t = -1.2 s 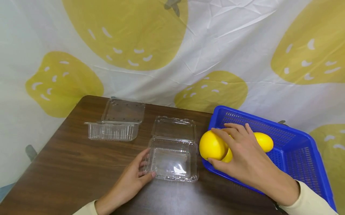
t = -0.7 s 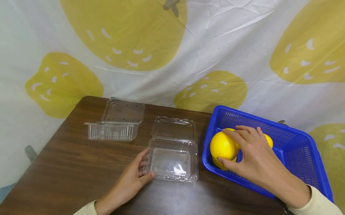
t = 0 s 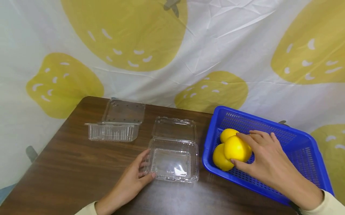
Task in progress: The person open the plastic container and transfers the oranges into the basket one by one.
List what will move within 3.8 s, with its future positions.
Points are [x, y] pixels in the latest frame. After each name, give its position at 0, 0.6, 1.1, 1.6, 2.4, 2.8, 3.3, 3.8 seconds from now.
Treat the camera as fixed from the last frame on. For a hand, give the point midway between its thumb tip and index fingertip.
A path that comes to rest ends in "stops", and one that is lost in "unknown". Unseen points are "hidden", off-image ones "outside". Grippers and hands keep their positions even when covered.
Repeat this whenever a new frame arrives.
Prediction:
yellow-orange citrus fruit: [238, 149] [250, 152] [257, 156] [257, 156] [256, 158] [254, 160] [257, 164] [257, 164]
right hand: [234, 146] [245, 148] [251, 152] [251, 151] [249, 154] [248, 155] [248, 149] [246, 147]

